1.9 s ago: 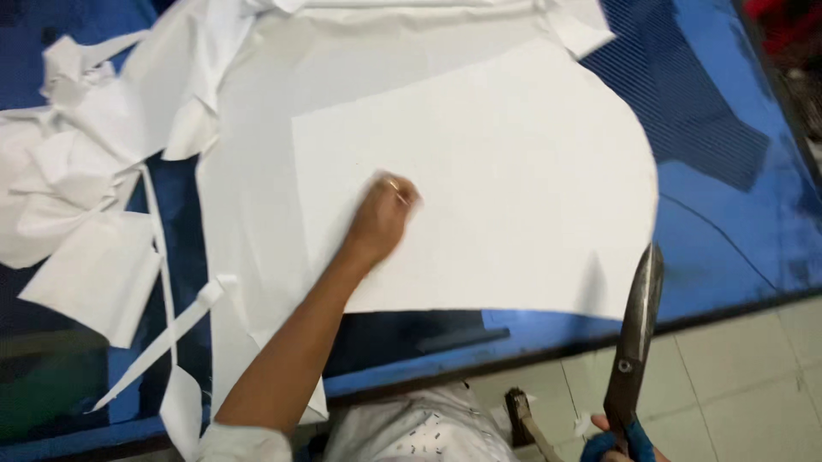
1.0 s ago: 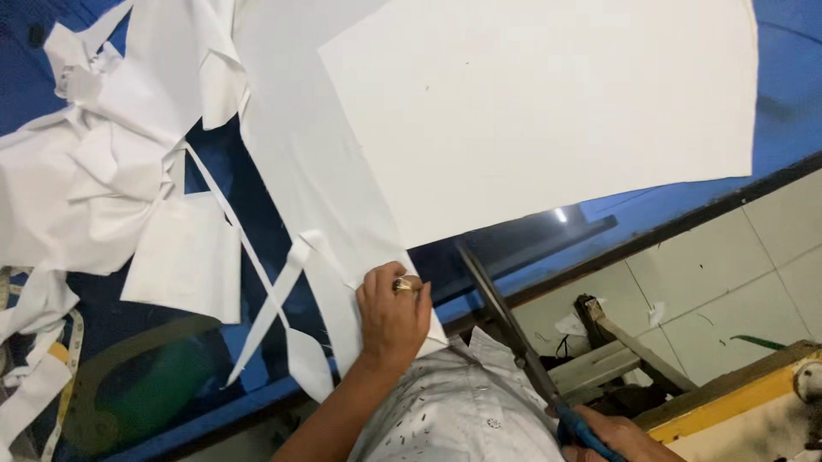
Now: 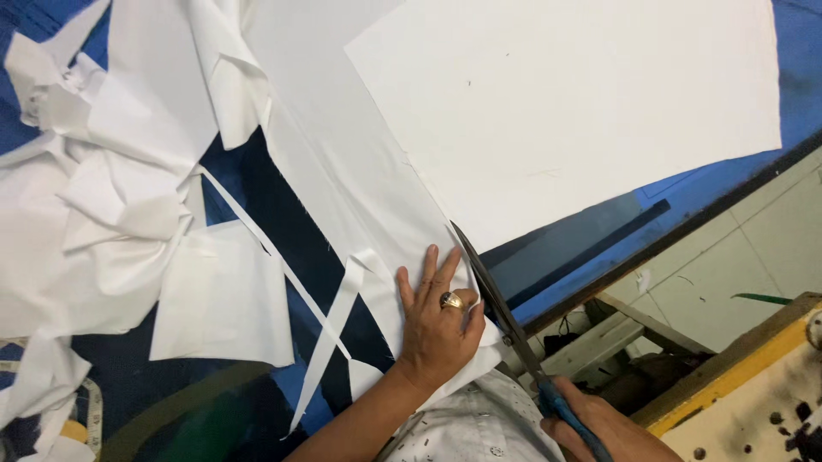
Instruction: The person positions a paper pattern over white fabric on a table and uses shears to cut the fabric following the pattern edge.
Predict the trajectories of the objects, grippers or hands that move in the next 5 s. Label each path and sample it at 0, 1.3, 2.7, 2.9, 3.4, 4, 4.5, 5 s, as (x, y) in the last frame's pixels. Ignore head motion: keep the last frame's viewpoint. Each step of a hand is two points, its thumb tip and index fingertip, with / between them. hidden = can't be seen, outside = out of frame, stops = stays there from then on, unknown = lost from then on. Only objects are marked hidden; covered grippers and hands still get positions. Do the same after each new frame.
large shears with blue handles: (521, 346) (488, 272) (442, 198) (442, 192) (430, 171) (425, 168) (723, 145) outside
large white fabric with ragged offcuts: (308, 109) (308, 109) (308, 109) (308, 109) (308, 109) (308, 109) outside outside
left hand: (478, 303)/(473, 304) (474, 301)/(456, 301) (468, 296)/(447, 301) (467, 299)/(449, 299) (473, 303)/(452, 298) (484, 323)/(456, 306) (244, 233)/(244, 253) (381, 170)/(340, 128)
right hand: (536, 416)/(540, 398) (507, 334)/(491, 318) (436, 242)/(440, 254) (441, 234)/(433, 242) (425, 215)/(421, 218) (442, 214)/(438, 217) (780, 186)/(807, 215) outside

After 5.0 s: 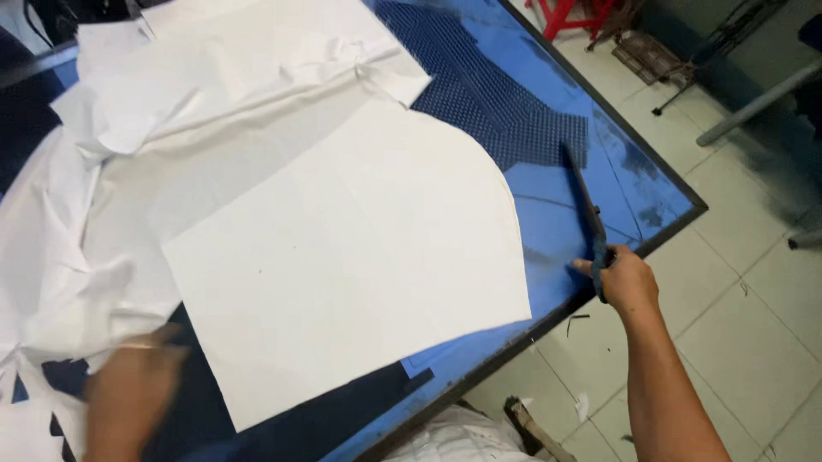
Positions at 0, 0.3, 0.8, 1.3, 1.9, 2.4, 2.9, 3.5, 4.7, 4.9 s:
large shears with blue handles: (595, 234) (577, 190) (561, 132) stops
white sleeve-shaped pattern piece: (353, 257) (357, 249) (369, 253) (342, 234) (325, 205) (333, 205) (335, 206) (331, 213) (403, 323) (403, 323)
large white fabric with ragged offcuts: (180, 160) (180, 160) (180, 160) (180, 160) (180, 160) (180, 160) (180, 160) (194, 160) (255, 237) (255, 229)
left hand: (174, 341)/(144, 305) (291, 416)/(289, 398) (268, 409)/(264, 395) (243, 366)/(241, 356) (210, 270)/(198, 253) (227, 322)/(228, 301) (199, 311)/(200, 300) (198, 315)/(192, 324) (265, 422)/(252, 396) (224, 350)/(216, 336)
right hand: (575, 259)/(603, 251) (565, 240)/(585, 212) (505, 309)/(525, 303) (483, 236)/(492, 226) (416, 143)/(425, 118) (565, 191)/(584, 185) (461, 145)/(493, 150) (457, 166)/(464, 162) (538, 204)/(550, 192) (481, 178)/(473, 167)

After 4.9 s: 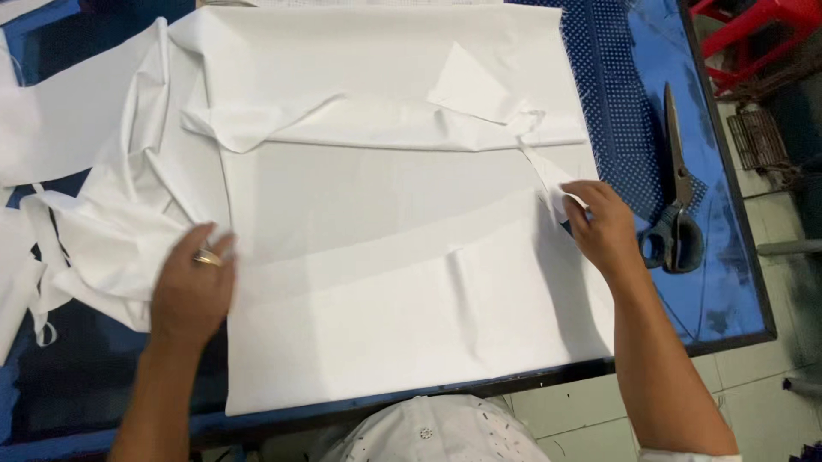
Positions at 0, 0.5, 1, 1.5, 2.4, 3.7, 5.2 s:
large shears with blue handles: (679, 193) (679, 193) (679, 193) (684, 184) (651, 169) (607, 158) (529, 189)
large white fabric with ragged offcuts: (321, 148) (307, 166) (327, 156) stops
left hand: (242, 257)/(240, 240) (172, 289)/(156, 260) (249, 253)/(237, 256) (575, 222)/(579, 202) (534, 232)/(521, 225) (500, 253)/(451, 235) (507, 256)/(447, 240)
right hand: (575, 201)/(573, 186) (475, 208)/(492, 167) (575, 210)/(601, 169) (663, 252)/(693, 206) (704, 177)/(666, 174) (664, 147)/(622, 147) (582, 199)/(543, 174)

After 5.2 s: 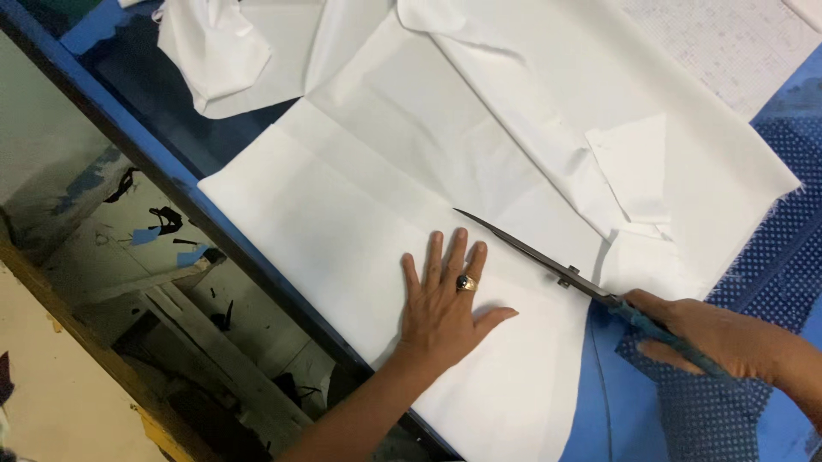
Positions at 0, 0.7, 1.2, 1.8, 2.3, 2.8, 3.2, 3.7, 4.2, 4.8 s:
large shears with blue handles: (593, 290) (546, 271) (503, 242) (448, 206) (411, 180) (401, 170) (388, 169) outside outside hidden
large white fabric with ragged offcuts: (469, 109) (469, 109) (469, 109) (469, 109) (469, 109) (469, 109) (469, 109) (469, 109) (469, 109) (485, 84)
left hand: (512, 312)/(480, 244) (367, 185)/(344, 140) (360, 181)/(334, 128) (357, 178)/(325, 119) (354, 174)/(320, 119) (353, 173)/(320, 117) (352, 175)/(331, 129) (358, 181)/(338, 132) (409, 197)/(410, 162) (281, 225)/(284, 204)
right hand: (632, 347)/(621, 293) (585, 327)/(577, 297) (547, 301)/(539, 267) (496, 268)/(489, 245) (460, 242)/(460, 233) (454, 231)/(453, 223) (431, 234)/(440, 224) outside outside (660, 215)/(664, 229)

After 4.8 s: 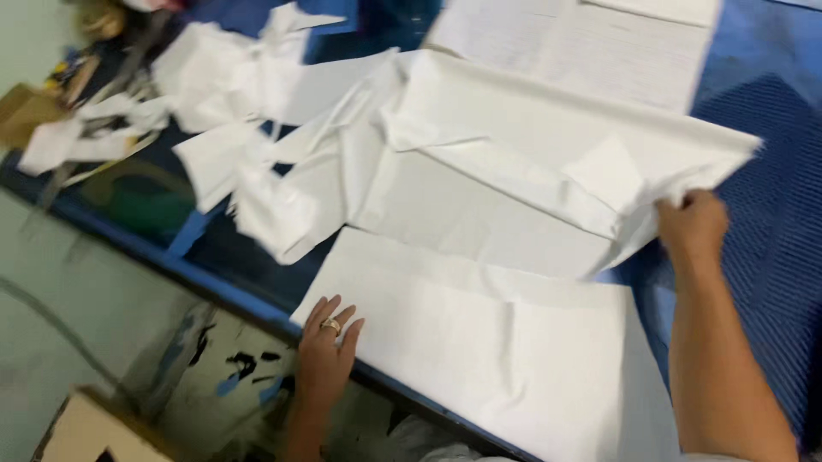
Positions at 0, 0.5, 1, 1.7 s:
white sleeve-shaped pattern piece: (482, 340) (482, 340) (482, 340) (465, 348)
large white fabric with ragged offcuts: (469, 160) (392, 146) (339, 137) (249, 154)
left hand: (359, 320)/(355, 303) (327, 237)/(321, 215) (361, 206)/(357, 168) (355, 188)/(360, 171)
right hand: (654, 200)/(664, 209) (484, 138)/(503, 123) (373, 182)/(378, 167) (635, 386)/(694, 394)

